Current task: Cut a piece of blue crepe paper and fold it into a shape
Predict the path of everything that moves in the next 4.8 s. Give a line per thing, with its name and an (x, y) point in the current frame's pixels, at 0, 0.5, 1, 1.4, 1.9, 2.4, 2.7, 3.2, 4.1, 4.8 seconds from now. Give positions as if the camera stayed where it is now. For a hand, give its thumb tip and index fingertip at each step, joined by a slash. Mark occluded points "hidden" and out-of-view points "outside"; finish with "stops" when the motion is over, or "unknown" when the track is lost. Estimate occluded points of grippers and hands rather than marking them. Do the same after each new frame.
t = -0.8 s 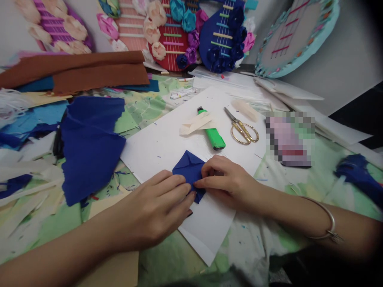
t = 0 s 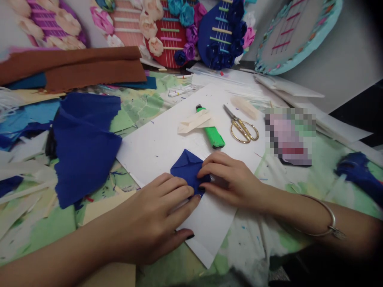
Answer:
left hand: (193, 227)/(202, 202) (191, 227)/(198, 203) (190, 228)/(201, 202) (192, 227)/(202, 202) (191, 227)/(202, 202) (181, 192)/(191, 182) (179, 183)/(188, 177) (178, 187)/(186, 196) (180, 181)/(184, 182) (179, 181)/(186, 173)
right hand: (204, 184)/(200, 179) (205, 184)/(209, 183) (204, 183)/(208, 183) (204, 185)/(208, 182) (221, 174)/(214, 178) (210, 194)/(197, 192) (213, 197)/(198, 194) (215, 206)/(200, 197) (212, 205)/(200, 200) (215, 202)/(202, 200)

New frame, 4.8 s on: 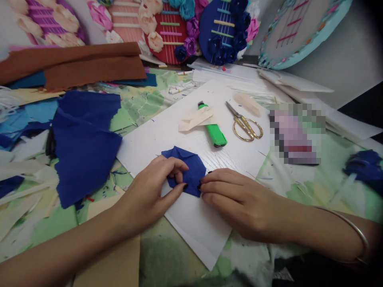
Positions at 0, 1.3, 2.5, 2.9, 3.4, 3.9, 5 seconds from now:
small folded blue crepe paper: (184, 171) (185, 170) (185, 173) (186, 171) (192, 165) (192, 165) (196, 167)
left hand: (180, 181)/(188, 173) (168, 183)/(183, 185) (176, 203)/(186, 203) (167, 199)/(181, 200) (167, 173)/(176, 167) (171, 175)/(188, 169) (178, 178)/(183, 185)
right hand: (217, 202)/(204, 201) (209, 205)/(196, 201) (215, 201)/(211, 204) (216, 196)/(214, 199) (222, 174)/(222, 179) (214, 186)/(211, 179) (216, 170)/(208, 175)

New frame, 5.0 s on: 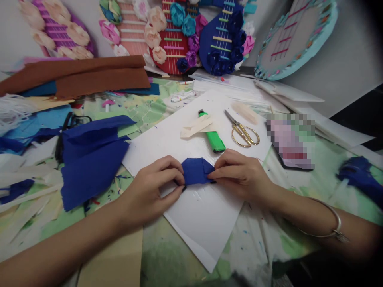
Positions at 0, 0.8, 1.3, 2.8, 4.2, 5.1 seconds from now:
small folded blue crepe paper: (197, 171) (196, 170) (195, 171) (195, 170) (174, 176) (194, 174)
left hand: (180, 182)/(184, 188) (181, 180)/(182, 186) (183, 178)/(182, 183) (183, 196)/(198, 188) (156, 180)/(178, 176) (187, 186)/(189, 177)
right hand: (215, 174)/(209, 180) (212, 179)/(214, 183) (209, 178)/(213, 181) (209, 182)/(204, 189) (224, 175)/(210, 170) (211, 176)/(206, 178)

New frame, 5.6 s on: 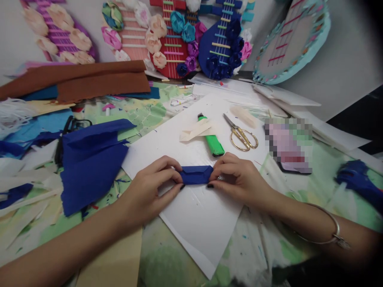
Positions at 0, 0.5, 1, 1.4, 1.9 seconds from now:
left hand: (177, 182)/(182, 186) (179, 180)/(181, 185) (180, 179)/(180, 184) (179, 179)/(182, 181) (183, 187)/(193, 185)
right hand: (210, 181)/(211, 184) (210, 179)/(213, 182) (211, 180)/(213, 183) (211, 179)/(212, 182) (205, 186)/(196, 186)

